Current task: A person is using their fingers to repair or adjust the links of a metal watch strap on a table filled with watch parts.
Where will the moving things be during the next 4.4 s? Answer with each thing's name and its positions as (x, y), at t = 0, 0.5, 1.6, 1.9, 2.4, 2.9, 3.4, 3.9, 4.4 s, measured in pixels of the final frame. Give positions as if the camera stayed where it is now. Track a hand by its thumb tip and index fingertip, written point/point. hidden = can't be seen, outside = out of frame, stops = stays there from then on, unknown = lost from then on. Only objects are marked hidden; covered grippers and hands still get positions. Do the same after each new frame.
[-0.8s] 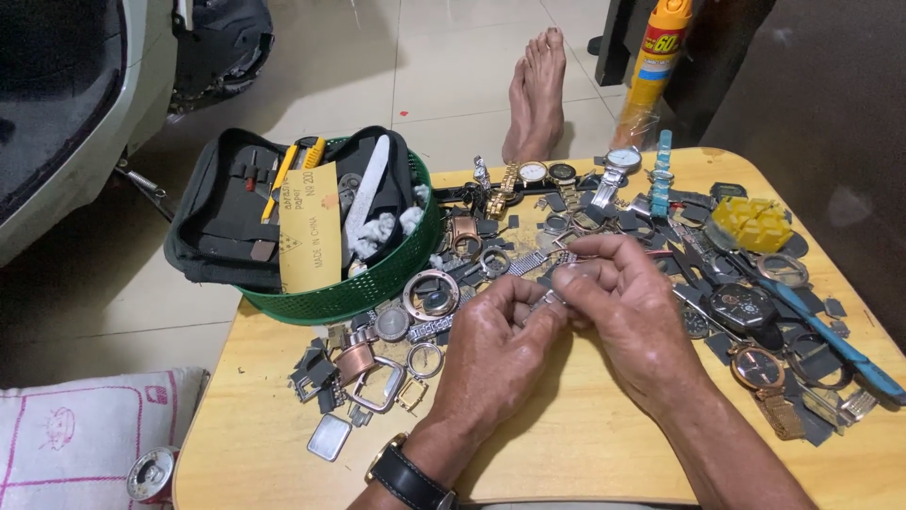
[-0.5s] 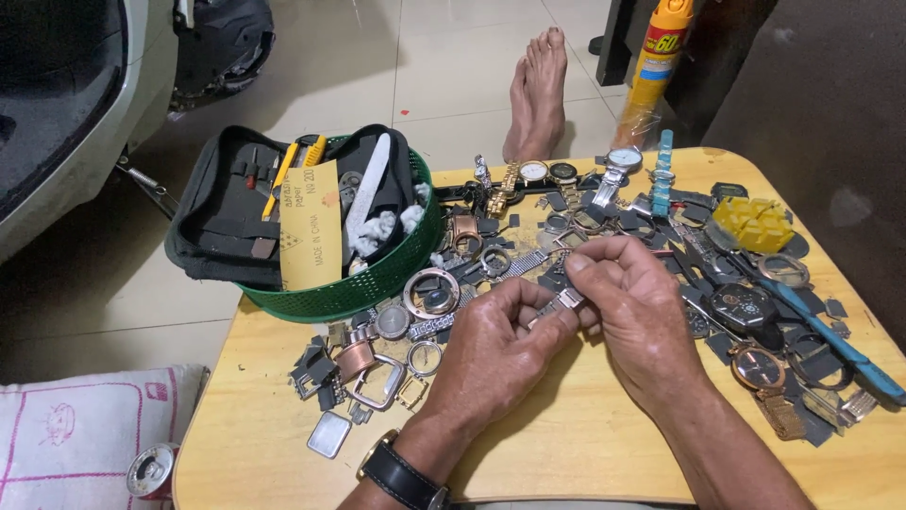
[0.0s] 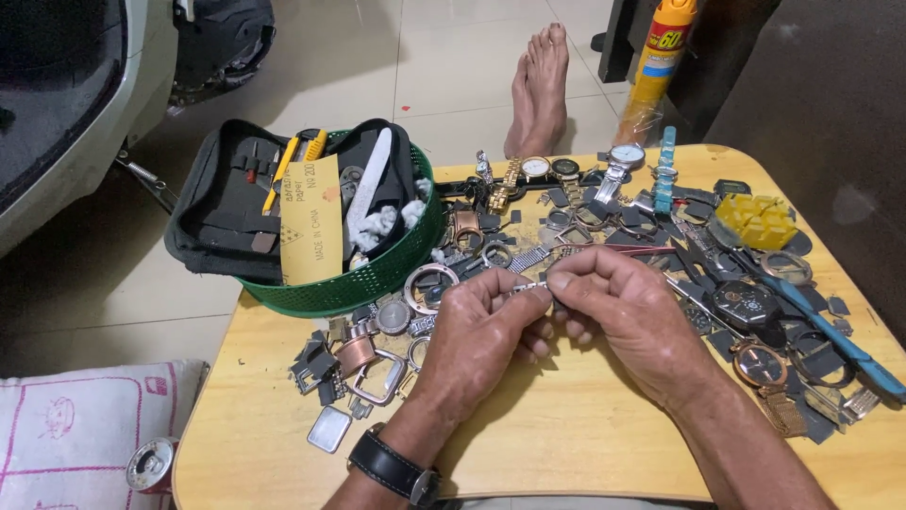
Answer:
silver metal watch strap: (535, 286) (544, 287) (554, 293) (560, 294) (561, 288) (546, 286) (560, 291) stops
left hand: (544, 299)/(542, 304) (551, 301)/(544, 309) (547, 305)/(559, 310) (551, 305)/(563, 310) (549, 299)/(559, 304) (542, 293)/(556, 283) (563, 309)/(563, 308) (558, 308)/(562, 318) (554, 307)/(560, 314)
right hand: (563, 285)/(553, 278) (564, 286)/(554, 269) (560, 267)/(566, 258) (568, 263)/(575, 249) (568, 256)/(584, 242) (542, 263)/(552, 253) (567, 268)/(570, 250) (567, 267)/(574, 250) (567, 271)/(577, 246)

